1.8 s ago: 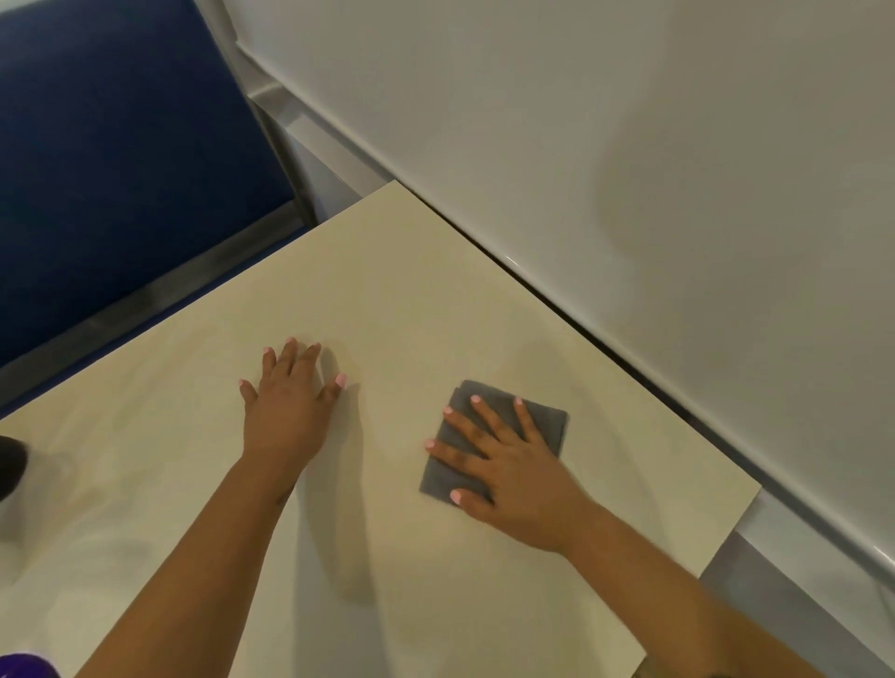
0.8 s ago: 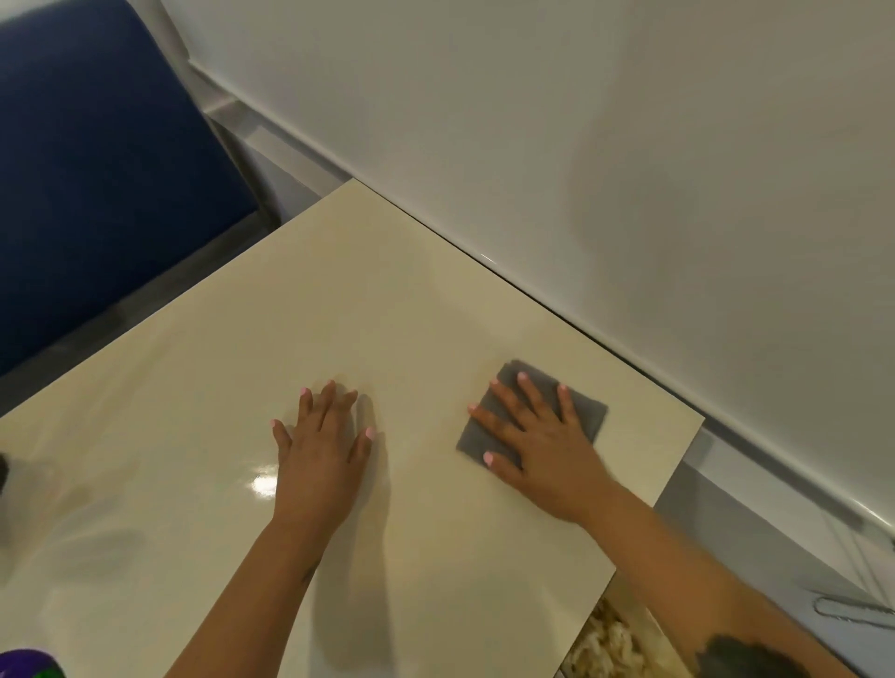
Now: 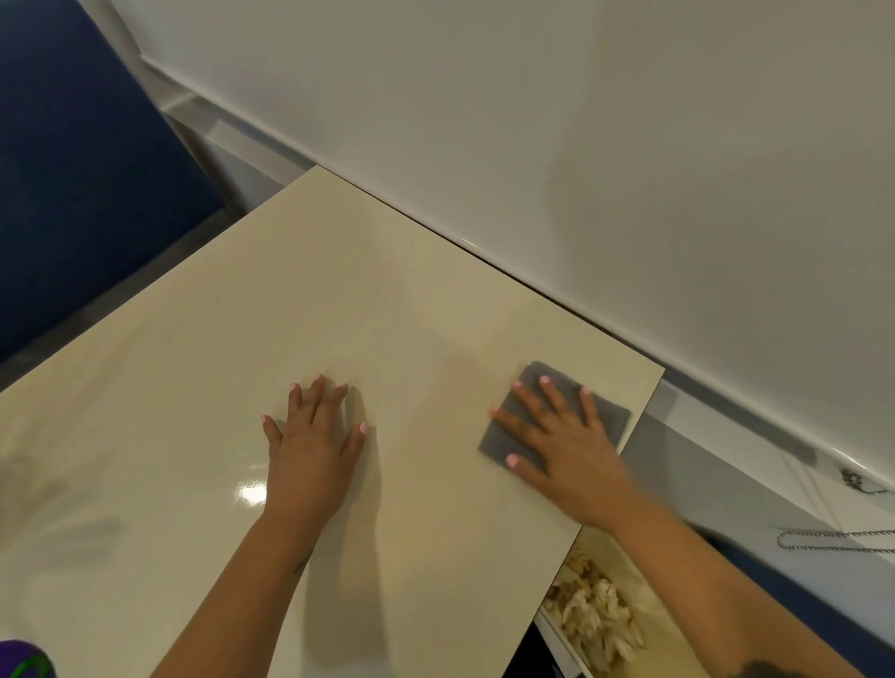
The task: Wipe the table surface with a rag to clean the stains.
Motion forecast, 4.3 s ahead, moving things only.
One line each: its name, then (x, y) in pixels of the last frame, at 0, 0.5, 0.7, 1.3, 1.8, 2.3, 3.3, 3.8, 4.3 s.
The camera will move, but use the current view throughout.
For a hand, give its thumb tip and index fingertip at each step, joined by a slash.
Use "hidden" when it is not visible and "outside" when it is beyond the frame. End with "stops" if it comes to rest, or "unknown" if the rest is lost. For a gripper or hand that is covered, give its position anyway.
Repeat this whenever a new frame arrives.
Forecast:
gray cleaning rag: (554, 426) (585, 427) (541, 422) (517, 494) (475, 492) (379, 527) (261, 558) (192, 599) (146, 668)
left hand: (362, 418)/(343, 381) (317, 445)/(279, 406) (297, 464)/(257, 427) (276, 504)/(232, 470) (230, 545)/(182, 513) (412, 524)/(402, 468) (306, 533)/(271, 484) (235, 566)/(197, 513) (192, 630)/(148, 577)
right hand: (510, 451)/(497, 400) (536, 443)/(531, 387) (487, 433)/(484, 382) (478, 538)/(452, 486) (438, 536)/(408, 486) (411, 449)/(380, 399) (336, 486)/(313, 430) (321, 516)/(295, 459) (285, 557)/(264, 494)

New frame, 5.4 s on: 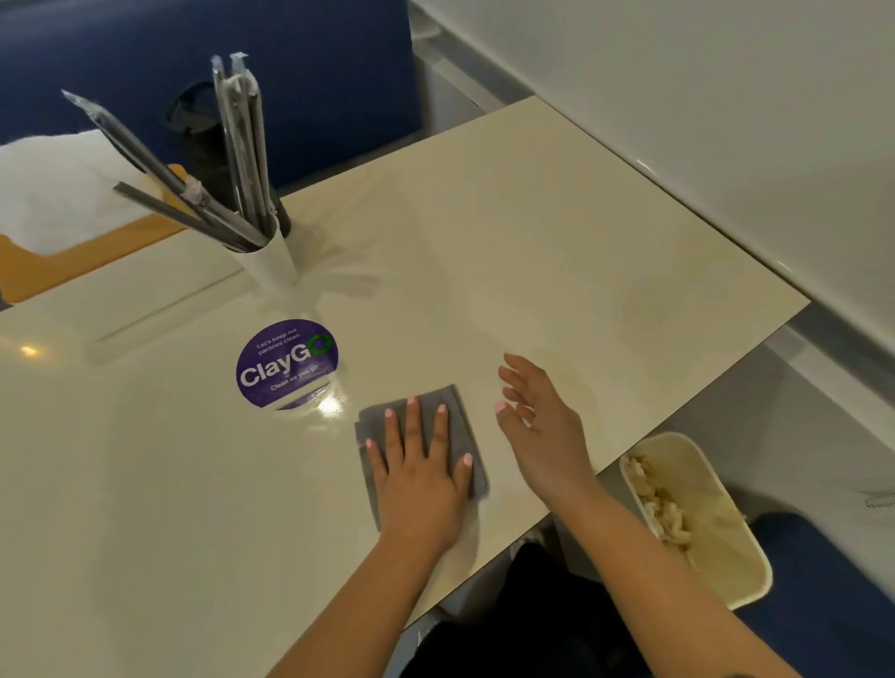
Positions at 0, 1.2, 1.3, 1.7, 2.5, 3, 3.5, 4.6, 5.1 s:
gray cleaning rag: (421, 456) (401, 497) (391, 464) (352, 467) (314, 554) (249, 621) (182, 631) outside outside
left hand: (462, 447)/(438, 406) (237, 491)/(237, 447) (234, 493)/(233, 451) (225, 488)/(222, 452) (179, 536)/(179, 492) (83, 593)/(98, 540) (28, 645)/(47, 588) (52, 622)/(21, 638) outside
right hand: (499, 404)/(499, 356) (387, 518)/(365, 475) (368, 469)/(358, 426) (337, 487)/(315, 448) (319, 604)/(275, 581) (253, 640)/(232, 595) (193, 629)/(185, 578) (103, 640)/(105, 632) outside

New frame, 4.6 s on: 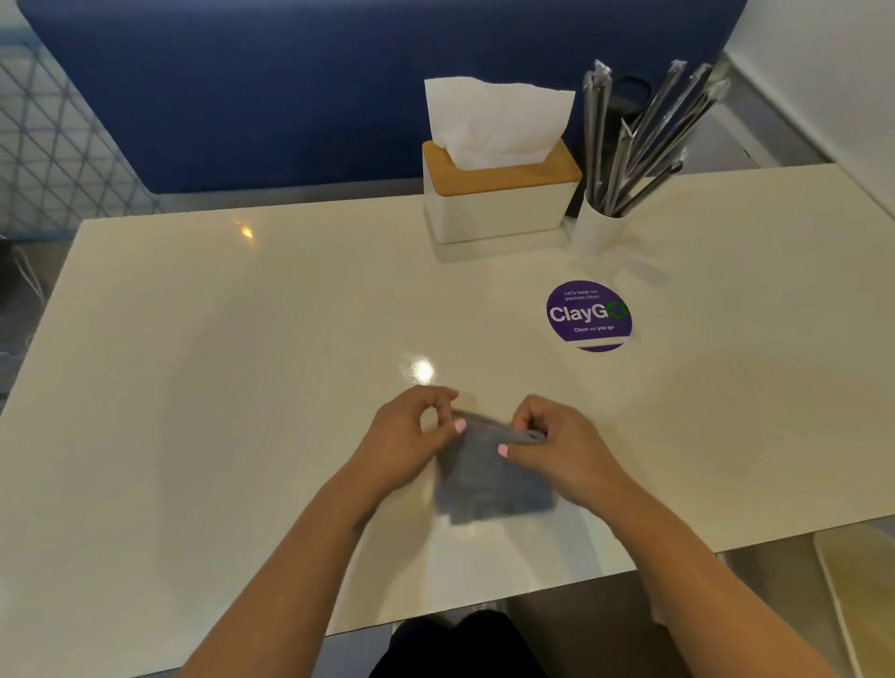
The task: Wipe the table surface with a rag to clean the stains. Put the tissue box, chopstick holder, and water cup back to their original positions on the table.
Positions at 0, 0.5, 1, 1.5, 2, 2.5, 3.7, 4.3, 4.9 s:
gray cleaning rag: (492, 468) (507, 492) (522, 482) (520, 485) (251, 525) outside outside hidden hidden
left hand: (463, 424)/(450, 424) (468, 529)/(470, 510) (493, 459)/(480, 437) (487, 453)/(466, 446) (249, 492)/(226, 470) outside (109, 445)/(97, 393) (330, 303)/(317, 264) (419, 161)/(409, 149)
right hand: (500, 451)/(522, 444) (525, 561)/(532, 536) (538, 480)/(559, 475) (530, 490)/(560, 482) (302, 521)/(327, 502) (59, 626)/(61, 606) (162, 474)/(200, 434) (407, 331)/(434, 310) (503, 208)/(533, 210)

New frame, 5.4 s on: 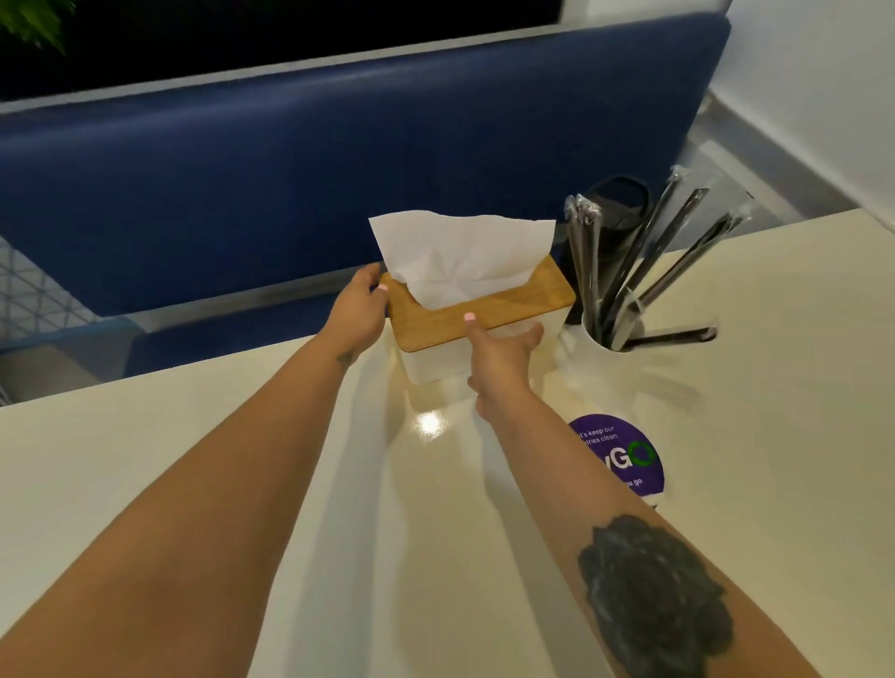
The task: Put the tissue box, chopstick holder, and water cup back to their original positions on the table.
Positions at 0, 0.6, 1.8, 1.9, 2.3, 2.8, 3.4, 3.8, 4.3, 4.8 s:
white tissue box with wooden lid: (475, 308) (452, 327) (526, 451) (540, 457) (579, 482) (589, 489) (587, 500) stops
white cup of wrapped black sticks: (601, 352) (601, 352) (601, 352) (601, 352) (601, 352) (601, 352) (601, 352) (612, 346) (619, 355) (708, 436)
left hand: (383, 281)/(382, 262) (385, 331)/(370, 303) (536, 557)/(495, 486) (561, 574)/(514, 497) (669, 638)/(574, 532) (592, 596)/(550, 552) (483, 388)/(501, 359) (556, 328)/(560, 306) (571, 336)/(568, 324) (635, 381)/(638, 377)
right hand: (465, 314)/(539, 325) (452, 351)/(521, 335) (591, 467)/(584, 440) (607, 470)/(596, 445) (655, 486)/(630, 455) (661, 492)/(632, 456) (653, 413)/(668, 382) (602, 359)/(634, 310) (609, 364)/(630, 321) (708, 461)/(718, 390)

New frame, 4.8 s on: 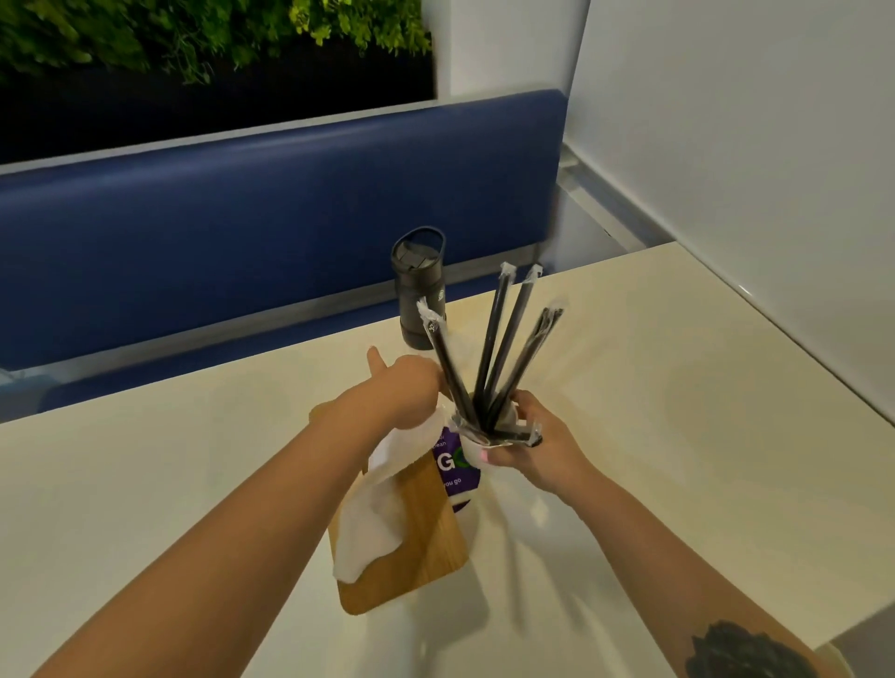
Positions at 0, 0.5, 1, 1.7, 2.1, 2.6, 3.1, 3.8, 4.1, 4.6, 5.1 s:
white cup of wrapped black sticks: (488, 435) (490, 491) (485, 511) stops
black water bottle: (420, 294) (420, 294) (420, 294) (420, 294) (420, 294) (420, 294) (420, 294) (422, 293) (438, 301) (468, 375) (461, 405)
left hand: (426, 393)/(437, 390) (457, 441)/(456, 419) (459, 455)/(451, 410) (445, 425)/(452, 389) (422, 407)/(430, 364) (403, 357)/(380, 311) (431, 286)/(377, 233) (442, 274)/(403, 239) (455, 279)/(415, 241) (497, 365)/(467, 308) (481, 401)/(463, 336)
right hand: (475, 453)/(496, 395) (487, 519)/(501, 453) (492, 521)/(496, 491) (497, 560)/(485, 472) (532, 518)/(511, 454) (527, 415)/(530, 368) (469, 275)/(486, 249) (435, 244)/(434, 238) (455, 249)/(449, 238) (489, 316)/(491, 317) (478, 349)/(482, 350)

